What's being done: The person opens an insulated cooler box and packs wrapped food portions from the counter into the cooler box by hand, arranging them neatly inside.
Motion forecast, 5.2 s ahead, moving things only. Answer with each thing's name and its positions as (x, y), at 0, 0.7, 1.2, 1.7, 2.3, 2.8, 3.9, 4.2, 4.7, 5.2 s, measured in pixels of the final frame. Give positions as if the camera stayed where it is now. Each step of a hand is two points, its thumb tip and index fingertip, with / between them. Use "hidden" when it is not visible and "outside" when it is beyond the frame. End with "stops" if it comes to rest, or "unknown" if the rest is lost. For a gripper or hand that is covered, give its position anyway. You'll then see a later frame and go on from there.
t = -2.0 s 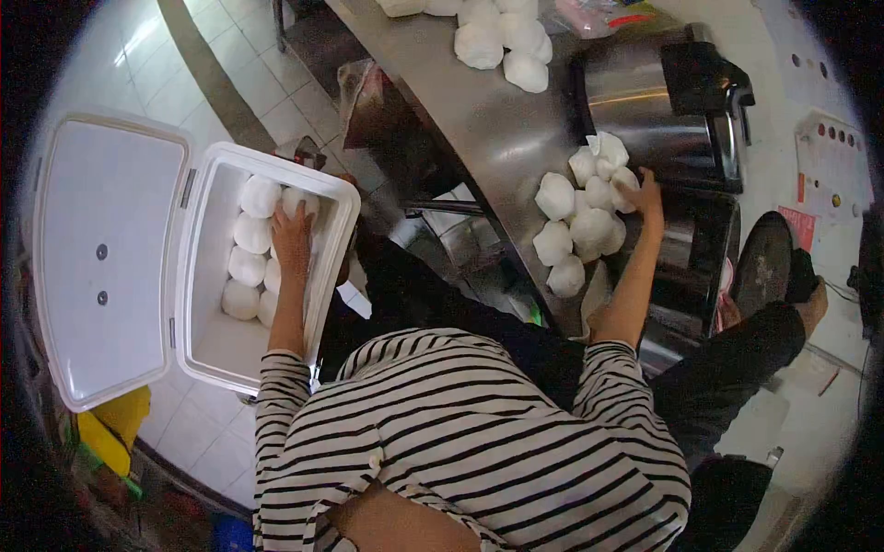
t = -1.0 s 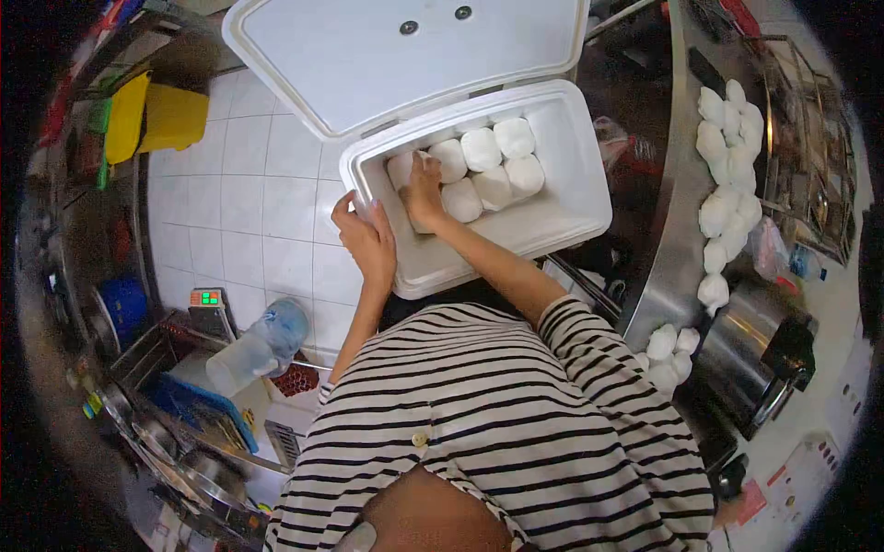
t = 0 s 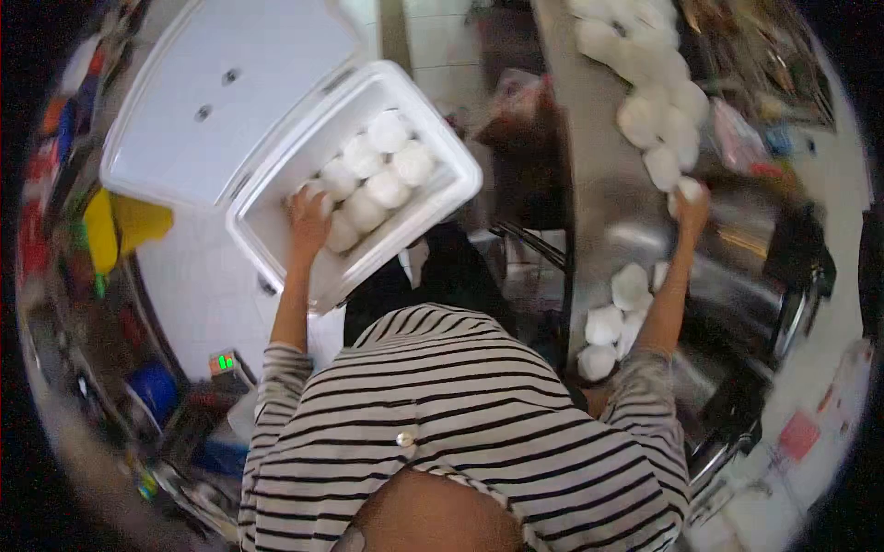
white wrapped food portion: (687, 196) (330, 178) stops
white wrapped food portion: (630, 287) (630, 287) (630, 287) (630, 287) (587, 208) (362, 152) stops
white wrapped food portion: hidden hidden hidden hidden hidden hidden (669, 319) (401, 155) (379, 128) (385, 130)
left hand: (329, 216)/(322, 193) (323, 220)/(315, 197) (338, 196)/(322, 169) (351, 187)/(348, 167) (351, 183)/(346, 167) (345, 183)/(324, 158) (375, 159)/(375, 143) stops
right hand: (677, 184)/(699, 181) (318, 177)/(336, 152) (325, 174)/(338, 163) (651, 243)/(660, 240) (596, 202)/(600, 183) (353, 156)/(364, 126) (660, 306)/(688, 334) (385, 184)/(388, 121) (372, 142)/(372, 116) (477, 185)/(481, 166)

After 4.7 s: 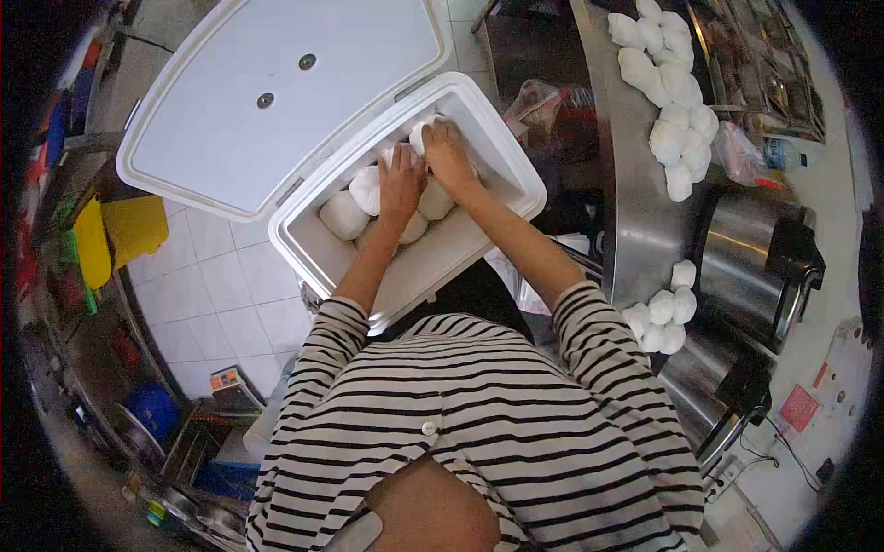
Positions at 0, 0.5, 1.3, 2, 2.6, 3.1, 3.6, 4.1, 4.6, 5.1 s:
white wrapped food portion: (635, 319) (635, 319) (634, 294) (375, 240) (368, 243) stops
white wrapped food portion: hidden (694, 309) (694, 309) (694, 309) (694, 309) (681, 305) (645, 254) (397, 221) stops
left hand: (421, 174)/(420, 157) (422, 172)/(418, 152) (408, 181)/(411, 160) (280, 269)/(280, 257) (395, 263)/(395, 251) (379, 263)/(388, 247) (387, 265)/(393, 249) (383, 259)/(387, 245) (403, 241)/(400, 212) (413, 234)/(416, 208)
right hand: (427, 151)/(428, 125) (563, 203)/(566, 186) (636, 284)/(654, 277) (363, 257)/(375, 224) (638, 252)/(635, 237) (674, 283)/(696, 299) (664, 255)/(655, 238) (384, 221)/(398, 202) (375, 215)/(377, 200) (622, 341)/(633, 352)

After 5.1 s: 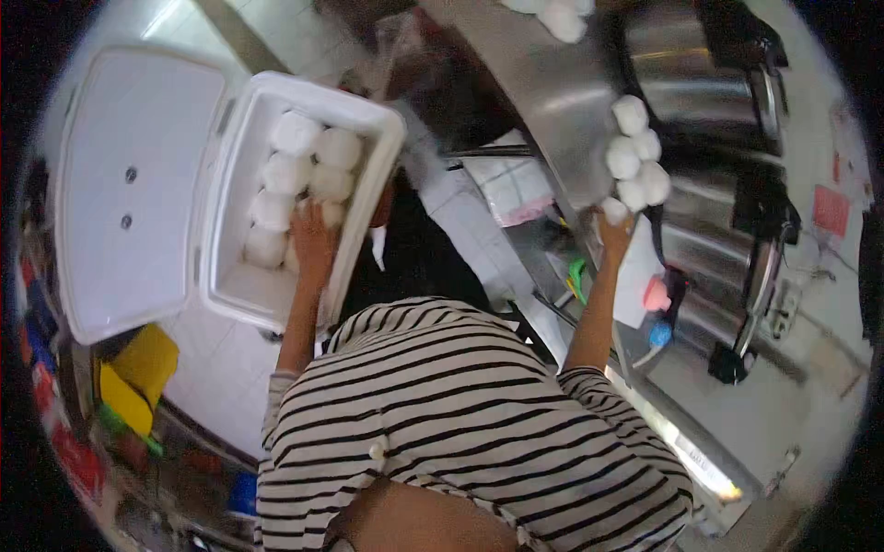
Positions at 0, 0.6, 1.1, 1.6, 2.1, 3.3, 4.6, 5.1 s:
white wrapped food portion: (612, 214) (304, 210) (337, 179) (328, 184) stops
white wrapped food portion: (653, 184) (653, 184) (653, 184) (659, 177) (660, 157) (348, 141) (338, 147) (338, 147)
white wrapped food portion: (623, 157) (623, 157) (623, 157) (623, 157) (623, 157) (623, 157) (254, 256) (259, 251)
left hand: (332, 223)/(319, 200) (330, 225)/(317, 210) (317, 215)/(300, 197) (343, 190)/(333, 163) (346, 187)/(340, 164) (339, 176)/(325, 158) (227, 313)/(218, 309) (271, 258)/(252, 237)
right hand: (602, 211)/(621, 217) (309, 229)/(302, 183) (328, 186)/(328, 157) (659, 159)/(675, 171) (663, 147)/(666, 137) (322, 153)/(331, 135) (253, 273)/(237, 239) (281, 201)/(270, 196)

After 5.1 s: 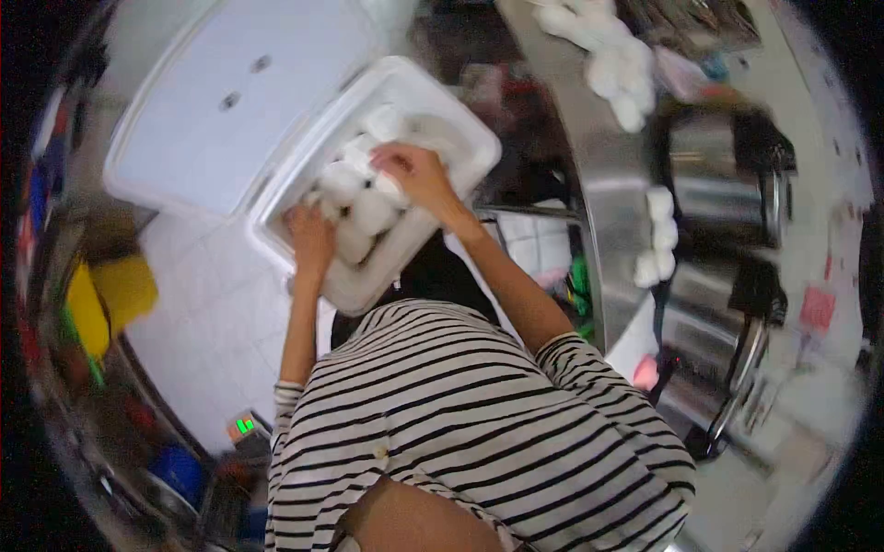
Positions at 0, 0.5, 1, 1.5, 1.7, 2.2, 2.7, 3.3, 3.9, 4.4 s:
white wrapped food portion: (660, 203) (659, 202) (575, 148) (332, 182) stops
white wrapped food portion: (646, 269) (646, 269) (646, 269) (646, 269) (646, 269) (649, 262) (616, 213) (361, 148) stops
white wrapped food portion: (664, 235) (664, 235) (664, 235) (664, 235) (664, 235) (664, 235) (664, 235) (664, 235) (665, 233) (642, 211)
left hand: (327, 221)/(318, 194) (330, 220)/(327, 195) (319, 216)/(318, 196) (316, 214)/(305, 194) (346, 196)/(338, 168) (364, 204)/(350, 165) (357, 186)/(347, 164) (361, 177)/(344, 149) (389, 152)/(385, 135) (378, 150)/(376, 132)
right hand: (385, 163)/(376, 154) (651, 183)/(668, 197) (577, 144)/(581, 135) (320, 204)/(330, 158) (364, 162)/(366, 138) (641, 250)/(660, 262) (620, 205)/(625, 195) (354, 170)/(366, 126) (675, 227)/(681, 237) (641, 197)/(654, 200)

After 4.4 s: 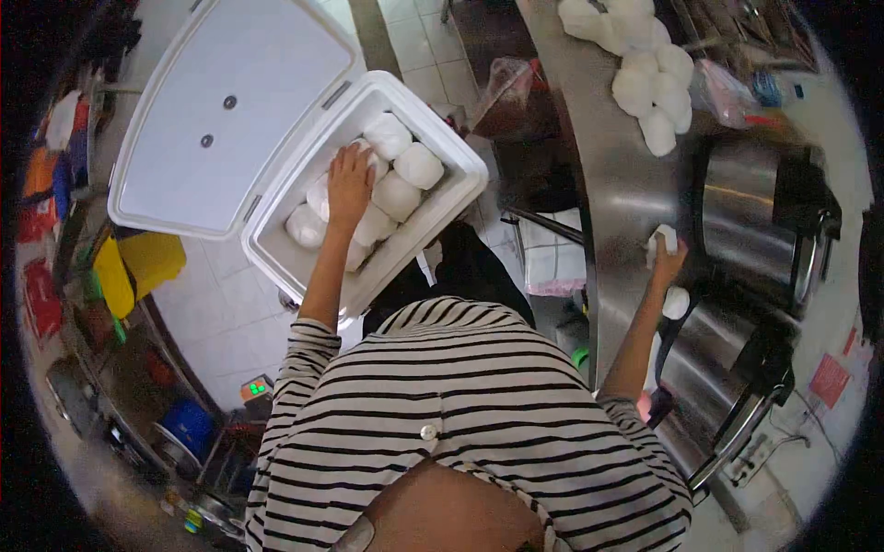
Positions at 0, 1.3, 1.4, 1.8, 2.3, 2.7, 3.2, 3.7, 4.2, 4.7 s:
white wrapped food portion: (663, 244) (387, 134) stops
white wrapped food portion: (674, 302) (681, 298) (680, 298) (666, 248) (350, 247) (347, 248) (338, 249) stops
white wrapped food portion: hidden hidden hidden hidden hidden hidden (629, 97) (618, 97) (409, 195) (325, 228)
left hand: (372, 168)/(369, 149) (408, 148)/(379, 127) (413, 146)/(379, 127) (398, 154)/(370, 130) (263, 282)/(249, 272) (284, 276)/(261, 269) (359, 268)/(353, 250) (354, 252)/(347, 240) (377, 169)/(406, 168) (303, 225)/(339, 212)
right hand: (661, 231)/(677, 235) (684, 288)/(693, 311) (676, 282)/(693, 303) (660, 233)/(678, 240) (340, 260)/(347, 215) (345, 246)/(350, 225) (520, 106)/(514, 101) (589, 89)/(617, 72) (429, 227)/(393, 155) (317, 230)/(330, 193)

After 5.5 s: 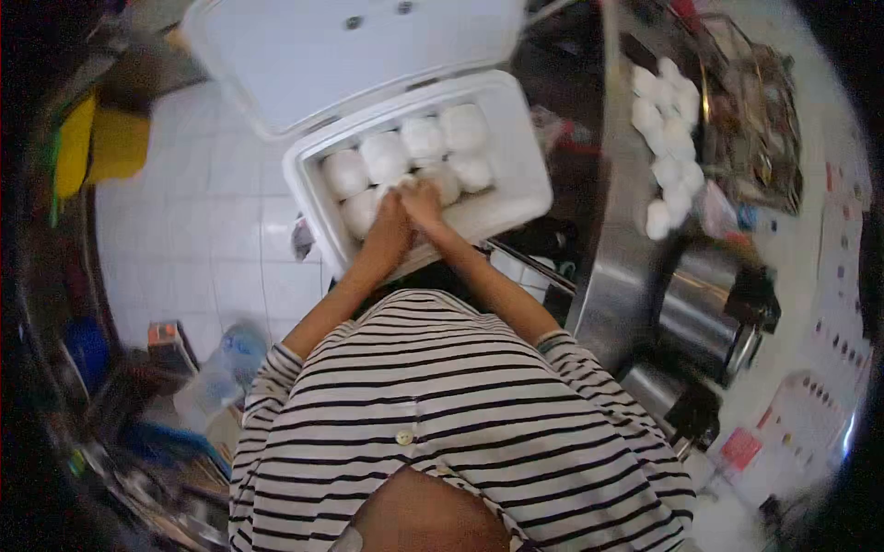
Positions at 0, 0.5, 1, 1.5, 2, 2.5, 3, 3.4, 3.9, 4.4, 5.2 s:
white wrapped food portion: (659, 219) (661, 213) (633, 215) (435, 179) stops
white wrapped food portion: hidden hidden hidden (655, 226) (655, 226) (612, 206) (479, 174) (478, 166) (481, 177) stops
white wrapped food portion: hidden hidden hidden (677, 209) (677, 209) (677, 209) (677, 209) (677, 209) (677, 209) (667, 206) (344, 179)
left hand: (408, 223)/(404, 196) (415, 219)/(419, 188) (424, 215)/(430, 196) (419, 213)/(421, 176) (450, 211)/(464, 177) (419, 149)/(429, 143) (468, 172)/(484, 189) (467, 189)/(474, 189) (485, 187)/(489, 160) (472, 187)/(484, 163) (312, 199)/(310, 178)
right hand: (404, 186)/(414, 186) (659, 206)/(674, 209) (641, 207)/(633, 201) (420, 193)/(439, 158) (669, 225)/(683, 221) (625, 217)/(614, 207) (463, 186)/(487, 159) (460, 176)/(493, 153) (549, 171)/(540, 155) (660, 196)/(678, 207) (359, 199)/(335, 161)

